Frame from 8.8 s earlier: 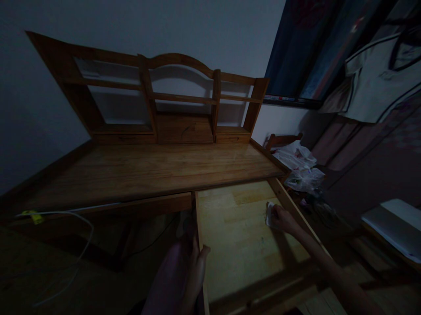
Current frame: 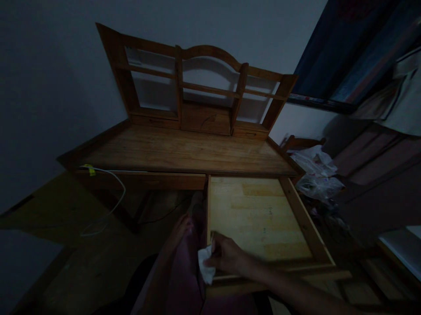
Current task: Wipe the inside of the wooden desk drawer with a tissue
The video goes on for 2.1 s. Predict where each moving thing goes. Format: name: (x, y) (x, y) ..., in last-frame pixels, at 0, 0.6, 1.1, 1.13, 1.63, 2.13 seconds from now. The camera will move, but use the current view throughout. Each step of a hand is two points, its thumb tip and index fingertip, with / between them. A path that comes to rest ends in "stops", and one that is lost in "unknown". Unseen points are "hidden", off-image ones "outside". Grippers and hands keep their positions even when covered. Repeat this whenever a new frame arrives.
white tissue: (206, 263) (206, 267) (211, 273) (212, 273) (213, 275) (246, 275)
right hand: (207, 266)/(213, 252) (211, 260)/(207, 254) (212, 281)/(212, 269) (214, 281)/(214, 271) (219, 281)/(213, 289) (251, 275)/(244, 285)

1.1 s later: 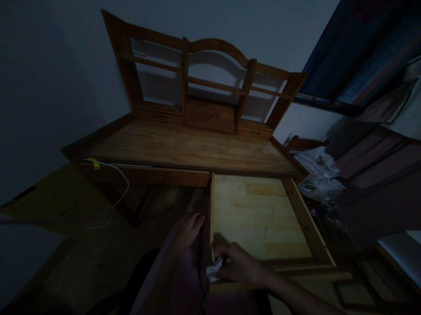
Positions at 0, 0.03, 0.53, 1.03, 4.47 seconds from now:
white tissue: (214, 269) (216, 269) (216, 271) (249, 272) (271, 221)
left hand: (204, 218)/(204, 216) (203, 218)/(204, 215) (204, 216)/(205, 214) (202, 216)/(204, 214) (219, 221)/(214, 216)
right hand: (215, 277)/(215, 265) (217, 277)/(217, 268) (223, 278)/(216, 285) (253, 272)/(247, 282) (282, 227)/(275, 224)

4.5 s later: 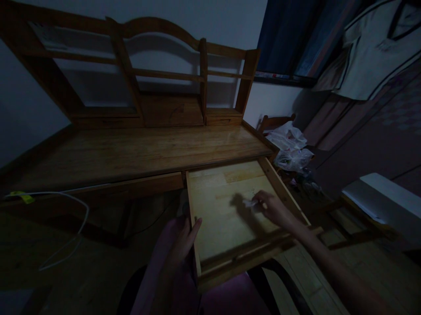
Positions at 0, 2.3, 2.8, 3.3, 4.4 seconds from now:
white tissue: (249, 204) (293, 210) (292, 175) (276, 176) (302, 225)
right hand: (260, 207)/(253, 206) (294, 219)/(288, 215) (301, 179)/(293, 173) (282, 182)/(277, 176) (310, 226)/(308, 228)

